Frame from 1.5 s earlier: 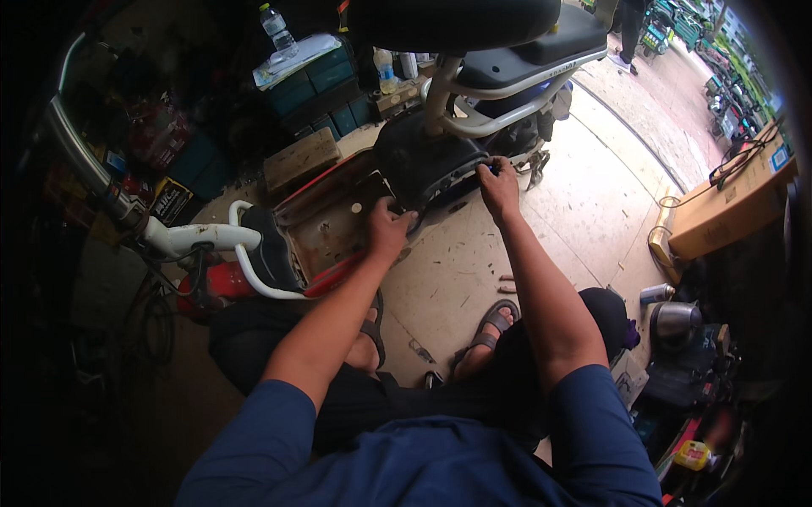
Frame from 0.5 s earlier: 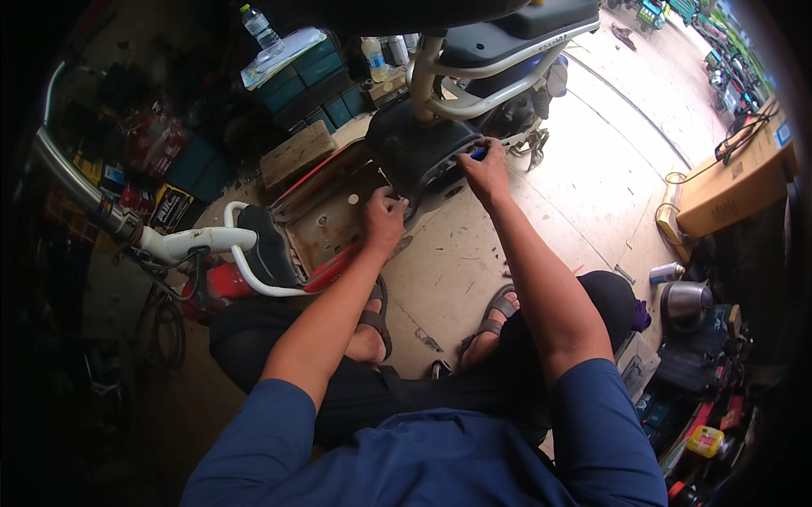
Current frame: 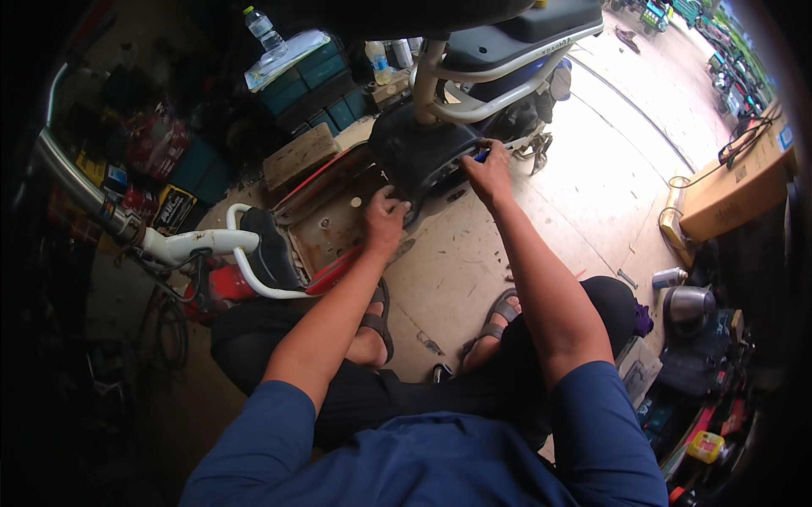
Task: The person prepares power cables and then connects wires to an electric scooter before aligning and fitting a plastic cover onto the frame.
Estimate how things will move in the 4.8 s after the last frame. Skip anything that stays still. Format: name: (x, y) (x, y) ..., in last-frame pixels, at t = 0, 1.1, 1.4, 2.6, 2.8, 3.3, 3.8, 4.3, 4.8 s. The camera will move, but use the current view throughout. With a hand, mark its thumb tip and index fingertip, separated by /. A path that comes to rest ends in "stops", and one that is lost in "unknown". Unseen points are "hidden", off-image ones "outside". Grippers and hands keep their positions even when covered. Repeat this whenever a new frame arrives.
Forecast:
left hand: (406, 205)/(392, 188) (415, 206)/(406, 198) (416, 206)/(408, 199) (414, 208)/(407, 210) (414, 210)/(408, 214) (410, 211)/(404, 217) stops
right hand: (466, 157)/(486, 144) (475, 144)/(484, 135) (475, 145)/(481, 138) (472, 146)/(480, 135) (471, 147)/(479, 136) (468, 148)/(472, 140) stops

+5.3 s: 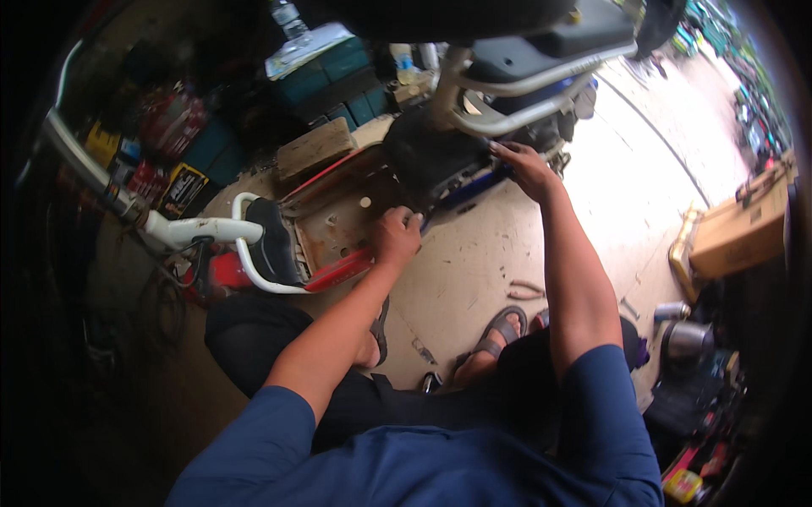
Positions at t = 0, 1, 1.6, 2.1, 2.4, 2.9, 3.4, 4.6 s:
left hand: (422, 214)/(414, 218) (423, 164)/(423, 168) (417, 165)/(431, 169) (424, 169)/(429, 174) (424, 171)/(434, 169) (427, 168)/(439, 173) (425, 168)/(437, 170) (423, 166)/(435, 166)
right hand: (497, 146)/(494, 149) (511, 137)/(505, 139) (505, 136)/(500, 134) (509, 137)/(502, 136) (521, 146)/(518, 150) (492, 150)/(501, 160) (482, 175)/(499, 159) (479, 175)/(497, 157)

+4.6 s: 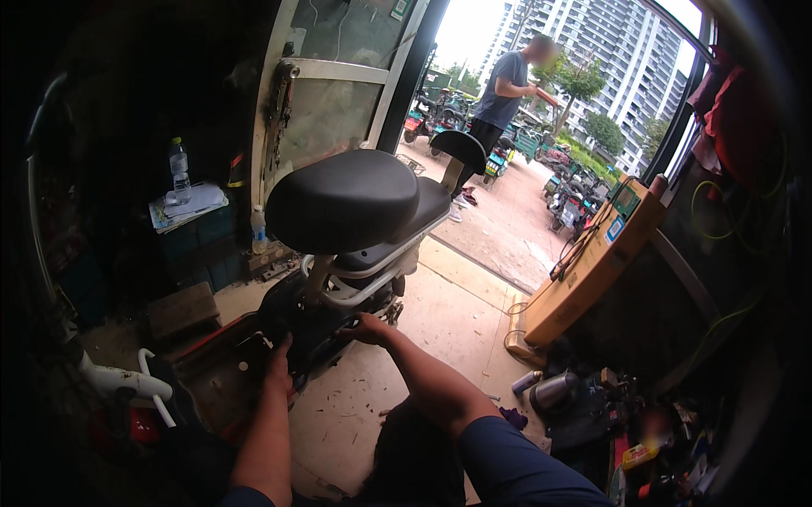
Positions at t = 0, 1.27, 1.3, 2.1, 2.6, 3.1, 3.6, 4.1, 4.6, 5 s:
left hand: (289, 335)/(294, 334) (288, 336)/(294, 336) (288, 336)/(294, 336) (289, 335)/(295, 337) (289, 336)/(292, 338) (287, 335)/(292, 336) (288, 336)/(293, 337) (289, 336)/(295, 336) (291, 337)/(298, 338) (269, 323)/(258, 326)

